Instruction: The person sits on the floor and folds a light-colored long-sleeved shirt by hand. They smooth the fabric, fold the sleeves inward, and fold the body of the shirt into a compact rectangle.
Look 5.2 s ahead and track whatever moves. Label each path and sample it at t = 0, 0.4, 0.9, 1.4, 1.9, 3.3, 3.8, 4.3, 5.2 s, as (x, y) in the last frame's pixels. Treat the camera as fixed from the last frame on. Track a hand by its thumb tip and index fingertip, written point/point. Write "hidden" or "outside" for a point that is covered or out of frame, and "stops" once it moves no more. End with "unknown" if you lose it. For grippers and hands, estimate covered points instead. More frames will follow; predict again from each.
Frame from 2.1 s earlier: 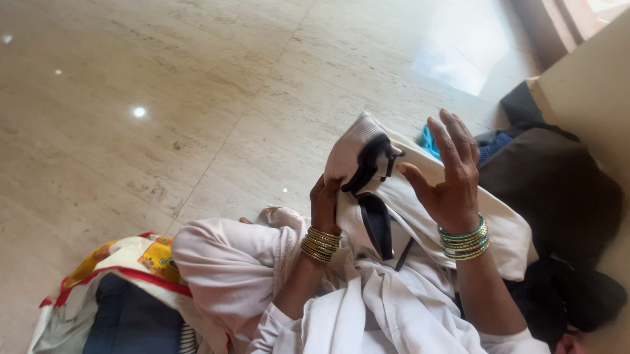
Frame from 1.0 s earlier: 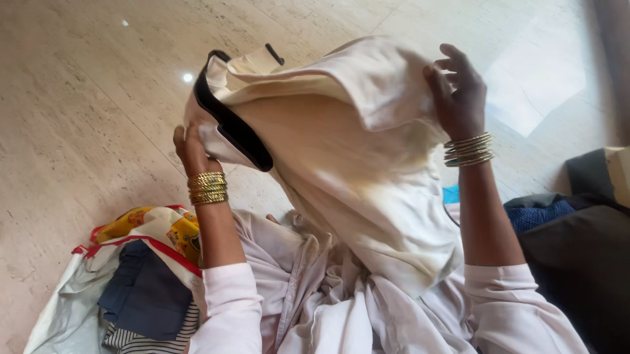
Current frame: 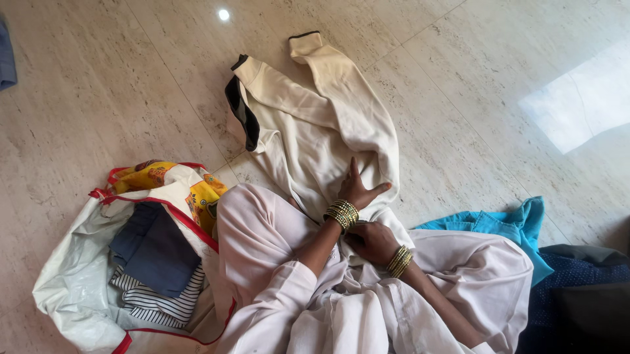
cream long-sleeved shirt with dark trim: (320, 143) (347, 153) (385, 154) (358, 142) (348, 143) (390, 192) (391, 164) (401, 144) (389, 148)
left hand: (383, 187)/(353, 160) (383, 236)/(394, 221) (352, 178)/(360, 176) (323, 149)/(322, 139) (352, 202)/(352, 195) (332, 163)/(329, 157) (310, 70)/(305, 70) (343, 163)/(321, 131) (279, 126)/(267, 129)
right hand: (350, 241)/(347, 233) (385, 159)/(411, 137) (446, 155)/(448, 162) (403, 268)/(399, 274) (381, 157)/(380, 155) (436, 184)/(440, 165) (515, 129)/(517, 122) (449, 181)/(480, 157) (472, 182)/(481, 188)

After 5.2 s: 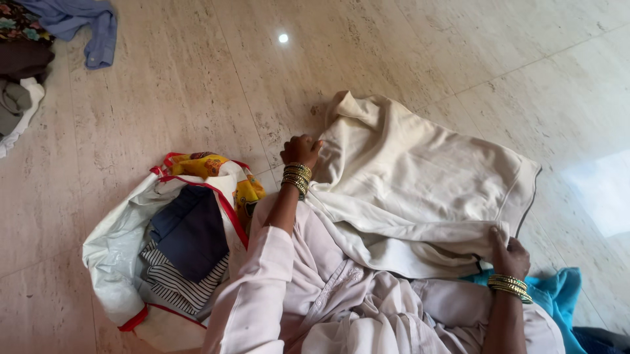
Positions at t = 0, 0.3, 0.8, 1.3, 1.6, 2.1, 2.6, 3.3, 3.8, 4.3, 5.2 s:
cream long-sleeved shirt with dark trim: (418, 182) (416, 189) (404, 172) (411, 179) (412, 176) (403, 172) (400, 176) (406, 173) (403, 165) (411, 175) (406, 174)
left hand: (321, 142)/(309, 143) (319, 110)/(317, 116) (313, 35)/(303, 14) (318, 163)/(304, 141) (315, 166)/(302, 151) (327, 164)/(315, 161) (371, 162)/(356, 134) (401, 184)/(393, 156) (407, 200)/(399, 173) (407, 204)/(401, 176) (375, 143)/(357, 124)
right hand: (495, 231)/(503, 240) (486, 231)/(488, 240) (468, 238)/(475, 244) (472, 235)/(482, 233) (490, 238)/(506, 251) (520, 221)/(522, 224) (462, 185)/(490, 174) (443, 259)/(449, 266) (435, 196)/(461, 180) (413, 193)/(431, 177) (415, 192)/(434, 178)

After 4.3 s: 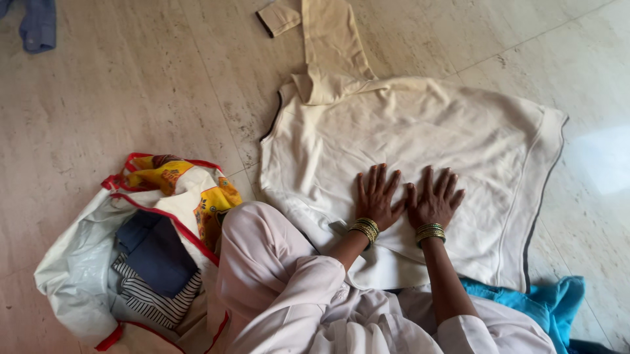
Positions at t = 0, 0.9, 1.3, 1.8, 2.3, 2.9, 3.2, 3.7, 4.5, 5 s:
cream long-sleeved shirt with dark trim: (408, 167) (403, 166) (402, 162) (398, 157) (400, 160) (396, 162) (392, 153) (394, 158) (399, 162) (405, 170)
left hand: (404, 201)/(397, 169) (368, 130)/(347, 107) (325, 148)/(302, 132) (388, 182)/(381, 155) (360, 161)/(340, 137) (389, 189)/(376, 158) (390, 186)/(376, 155) (388, 186)/(374, 155) (343, 144)/(317, 125) (368, 76)/(364, 66)
right hand: (410, 188)/(431, 169) (413, 187)/(436, 170) (432, 194)/(468, 179) (410, 192)/(435, 169) (473, 193)/(514, 183) (465, 148)/(499, 129) (387, 167)/(401, 141) (400, 186)/(422, 165) (403, 184)/(429, 164) (405, 186)/(432, 168)

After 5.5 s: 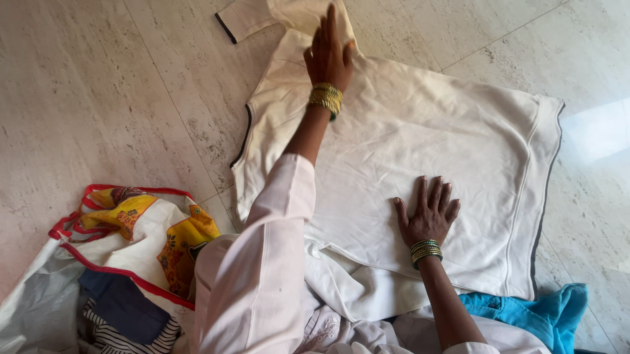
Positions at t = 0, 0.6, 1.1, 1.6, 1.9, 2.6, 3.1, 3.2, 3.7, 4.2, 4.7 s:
cream long-sleeved shirt with dark trim: (394, 172) (387, 171) (386, 164) (382, 167) (376, 156) (385, 161) (380, 160) (378, 157) (384, 173) (378, 239) (375, 219)
left hand: (352, 36)/(330, 9) (353, 147)/(328, 121) (354, 147)/(328, 121) (354, 147)/(328, 121) (353, 145)/(327, 118) (394, 200)/(381, 169) (394, 198)/(381, 164) (389, 200)/(372, 168) (379, 269)/(376, 260) (392, 353)/(375, 305) (349, 320)/(359, 303)
right hand: (396, 200)/(424, 176) (399, 202)/(427, 175) (450, 159)/(478, 139) (441, 143)/(469, 120) (396, 194)/(422, 163) (409, 210)/(433, 182) (467, 209)/(503, 194) (481, 213)/(514, 202) (439, 297)/(451, 264) (470, 337)/(472, 325) outside

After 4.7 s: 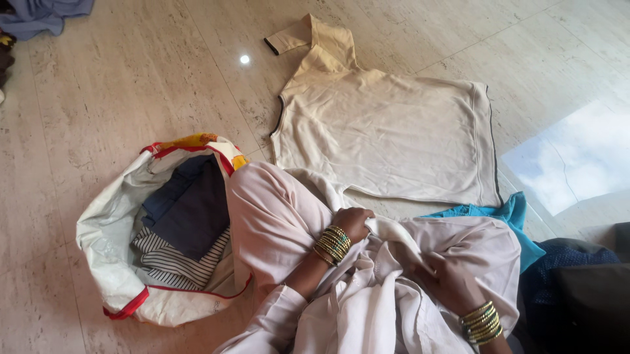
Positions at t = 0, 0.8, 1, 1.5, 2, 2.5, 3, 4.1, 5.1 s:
left hand: (365, 228)/(372, 217) (349, 169)/(338, 160) (356, 157)/(342, 140) (300, 143)/(277, 145) (369, 160)/(362, 140) (353, 149)/(340, 133) (392, 168)/(382, 147) (393, 167)/(383, 145) (389, 149)/(385, 129)
right hand: (414, 270)/(420, 262) (437, 186)/(434, 185) (380, 171)/(385, 158) (406, 161)/(427, 152) (380, 164)/(393, 146) (454, 169)/(476, 157) (454, 175)/(474, 160) (434, 165)/(455, 144) (392, 152)/(405, 134)

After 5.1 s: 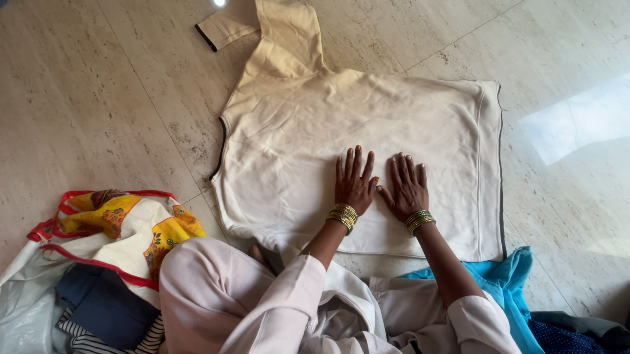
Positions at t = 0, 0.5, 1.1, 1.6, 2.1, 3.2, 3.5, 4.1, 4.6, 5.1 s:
left hand: (377, 178)/(371, 151) (381, 178)/(374, 149) (370, 190)/(360, 160) (333, 182)/(321, 157) (379, 210)/(374, 183) (250, 169)/(218, 173) (273, 158)/(245, 147) (307, 159)/(288, 138) (364, 182)/(357, 155) (285, 150)/(264, 133)
right hand: (381, 184)/(400, 155) (388, 183)/(405, 155) (394, 194)/(411, 166) (433, 199)/(456, 175) (381, 219)/(392, 189) (411, 207)/(435, 181) (412, 207)/(437, 181) (414, 208)/(438, 183) (387, 192)/(401, 166) (455, 180)/(486, 163)

